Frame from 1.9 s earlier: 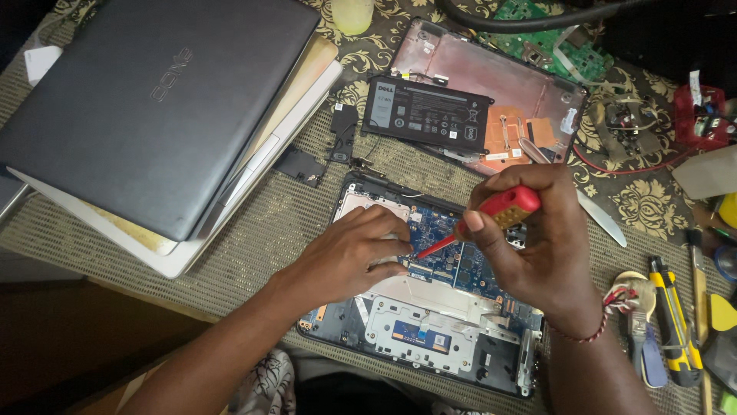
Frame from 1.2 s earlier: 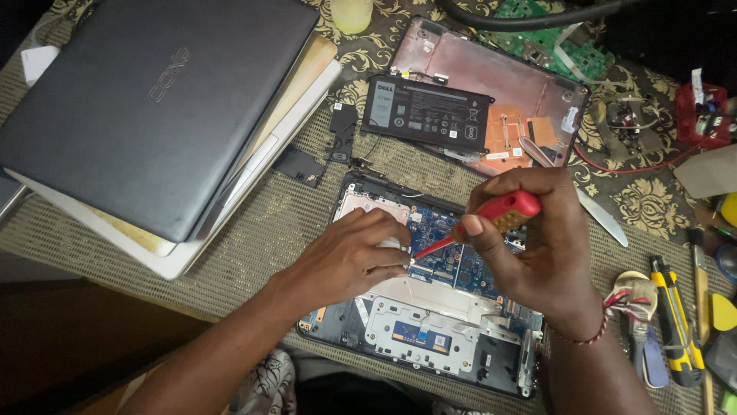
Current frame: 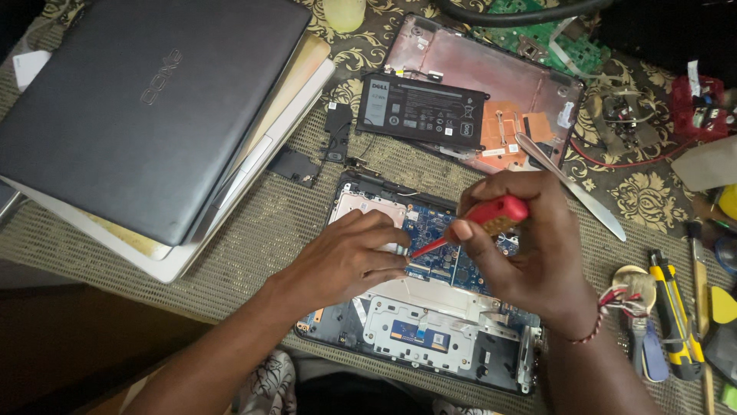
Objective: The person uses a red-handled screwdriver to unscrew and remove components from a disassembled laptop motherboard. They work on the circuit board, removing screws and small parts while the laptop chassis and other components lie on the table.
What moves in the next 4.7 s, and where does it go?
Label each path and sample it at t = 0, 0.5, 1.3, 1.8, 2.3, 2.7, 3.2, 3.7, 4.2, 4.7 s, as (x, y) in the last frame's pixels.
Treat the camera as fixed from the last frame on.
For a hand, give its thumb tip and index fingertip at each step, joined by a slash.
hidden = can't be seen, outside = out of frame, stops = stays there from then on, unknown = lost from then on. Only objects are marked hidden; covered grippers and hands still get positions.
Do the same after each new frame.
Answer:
red-handled screwdriver: (472, 225) (470, 232) (468, 237) (456, 251) (439, 262) (449, 249) (435, 257) (447, 249) (439, 256) (448, 248)
left hand: (404, 282)/(406, 268) (404, 281)/(408, 266) (404, 280)/(410, 266) (402, 268)/(411, 256) (401, 262)/(412, 247) stops
right hand: (457, 226)/(487, 196) (451, 237)/(479, 204) (452, 249)/(476, 212) (474, 269)/(443, 221) (431, 265)/(440, 234) (442, 257)/(448, 232) (436, 252)/(440, 236) (455, 258)/(445, 237) (442, 266)/(426, 233) (434, 257)/(450, 227)

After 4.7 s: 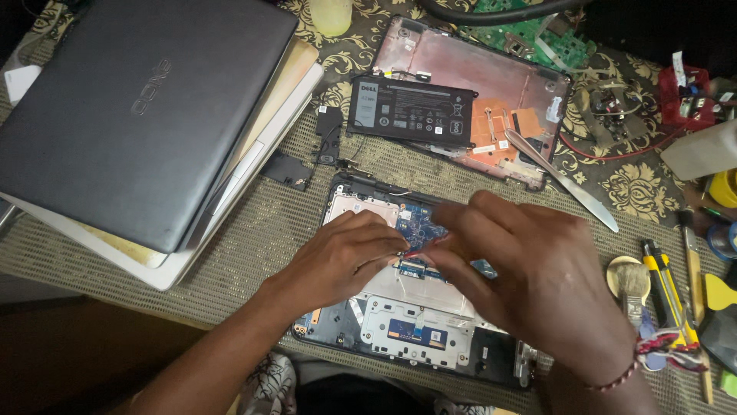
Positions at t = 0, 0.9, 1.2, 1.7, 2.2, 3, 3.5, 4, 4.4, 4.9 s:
red-handled screwdriver: (434, 244) (428, 250) (456, 234) (461, 226) (437, 247) (436, 252) (452, 249) (448, 248) (438, 241) (446, 243)
left hand: (393, 261)/(407, 248) (394, 263)/(408, 248) (415, 277)/(417, 248) (408, 258)/(421, 264) (411, 257)/(421, 260) (412, 266)/(418, 251) (405, 260)/(419, 261) (413, 259)/(420, 260) (413, 262)/(423, 256) (413, 270)/(419, 251)
right hand: (422, 254)/(435, 224) (431, 255)/(446, 239) (409, 261)/(414, 235) (426, 252)/(411, 227) (439, 250)/(407, 226) (429, 255)/(413, 234) (448, 259)/(415, 225) (456, 258)/(415, 218) (426, 251)/(420, 228) (427, 260)/(421, 231)

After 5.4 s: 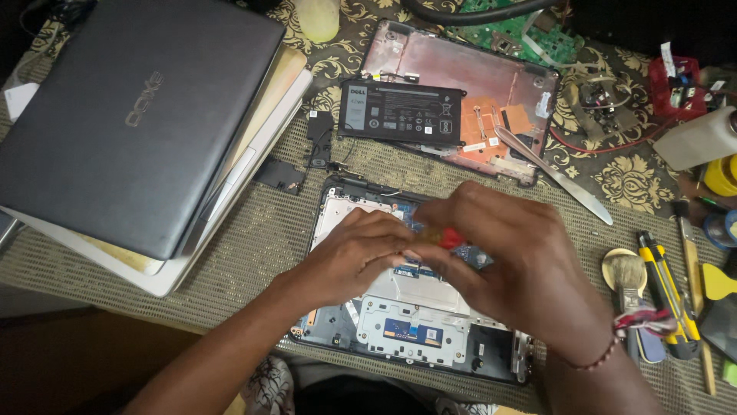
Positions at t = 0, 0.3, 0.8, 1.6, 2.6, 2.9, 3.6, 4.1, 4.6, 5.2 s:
red-handled screwdriver: (435, 237) (429, 234) (446, 226) (459, 191) (454, 177) (453, 178) (449, 180) (468, 183) (485, 182) (484, 177)
left hand: (403, 261)/(416, 253) (403, 259)/(412, 256) (401, 257)/(418, 247) (386, 233)/(397, 214) (382, 232)/(391, 193) (383, 231)/(391, 193) (384, 233)/(392, 194) (384, 234)/(396, 198) (389, 236)/(399, 202) (390, 236)/(399, 202)
right hand: (405, 257)/(417, 227) (428, 246)/(411, 209) (437, 239)/(438, 201) (452, 194)/(462, 163) (452, 180)/(462, 151) (452, 180)/(461, 151) (446, 182)/(452, 153) (464, 184)/(478, 154) (478, 181)/(489, 153) (476, 179)/(484, 147)

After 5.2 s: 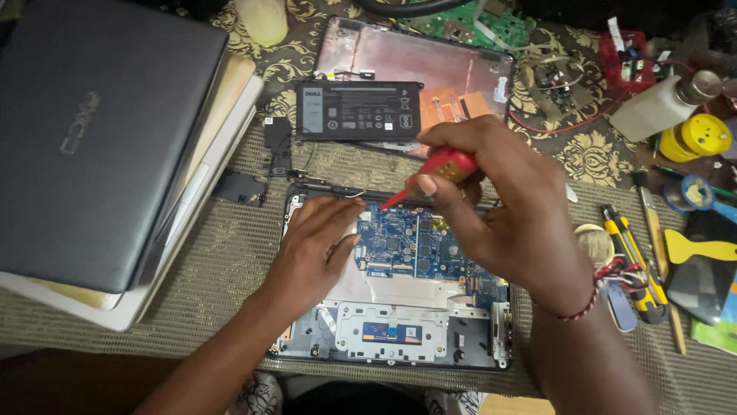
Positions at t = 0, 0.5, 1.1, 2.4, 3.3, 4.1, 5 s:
red-handled screwdriver: (431, 175) (406, 181) (397, 181) (398, 181) (395, 182) (383, 191) (364, 182)
left hand: (359, 239)/(363, 204) (349, 230)/(358, 206) (344, 238)/(362, 204) (340, 242)/(357, 203) (341, 239)/(358, 210) stops
right hand: (423, 179)/(427, 144) (400, 185)/(404, 155) (392, 185)/(396, 152) (394, 184)/(400, 152) (395, 184)/(398, 154) (395, 199)/(386, 179) (363, 185)/(342, 146)

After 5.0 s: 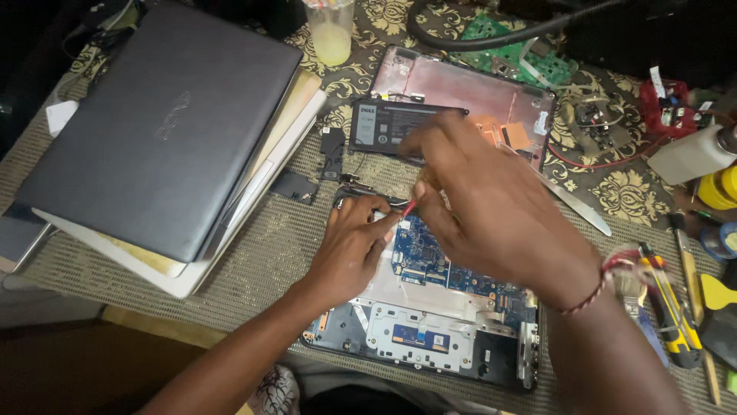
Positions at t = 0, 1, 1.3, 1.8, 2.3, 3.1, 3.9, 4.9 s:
red-handled screwdriver: (424, 184) (441, 167) (439, 172) (429, 178) (432, 180) (459, 177) (589, 338) (553, 382)
left hand: (379, 239)/(405, 213) (420, 207)/(429, 188) (417, 209)/(432, 198) (416, 210)/(420, 210) (402, 215)/(426, 201) (405, 201)/(426, 196) (431, 322)/(446, 315) (427, 363)/(450, 357)
right hand: (423, 187)/(408, 152) (419, 173)/(427, 153) (418, 184)/(420, 168) (421, 183)/(421, 173) (405, 181)/(417, 163) (455, 157)/(463, 141) (603, 331)/(596, 310) (572, 386)/(536, 367)

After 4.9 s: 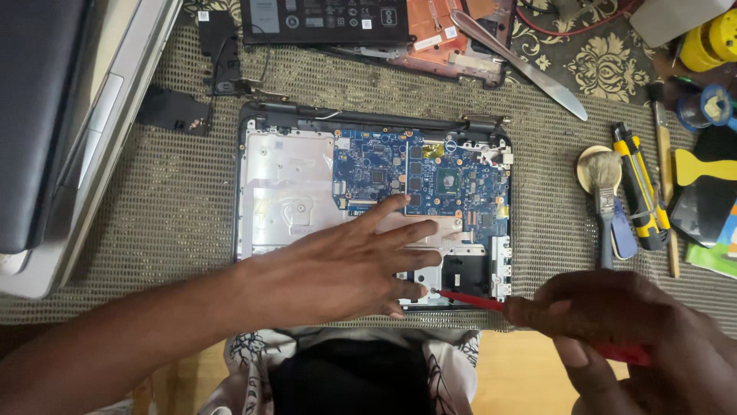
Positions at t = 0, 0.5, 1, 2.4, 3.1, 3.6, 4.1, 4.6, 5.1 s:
red-handled screwdriver: (539, 319) (507, 315) (500, 330) (504, 345) (521, 328) (515, 341) (524, 357) (510, 336) (503, 337)
left hand: (389, 309)/(414, 296) (392, 310)/(416, 298) (386, 307)/(420, 297) (394, 308)/(418, 296) (394, 306)/(414, 297) (395, 309)/(415, 300) (477, 333)/(468, 326) (463, 306)/(461, 322) (460, 314)/(454, 316)
right hand: (562, 320)/(517, 304) (520, 301)/(496, 294) (520, 322)/(487, 318) (502, 372)/(501, 324) (549, 358)/(508, 307) outside/(511, 308) (517, 365)/(500, 317) (507, 354)/(498, 329) (541, 355)/(490, 312)

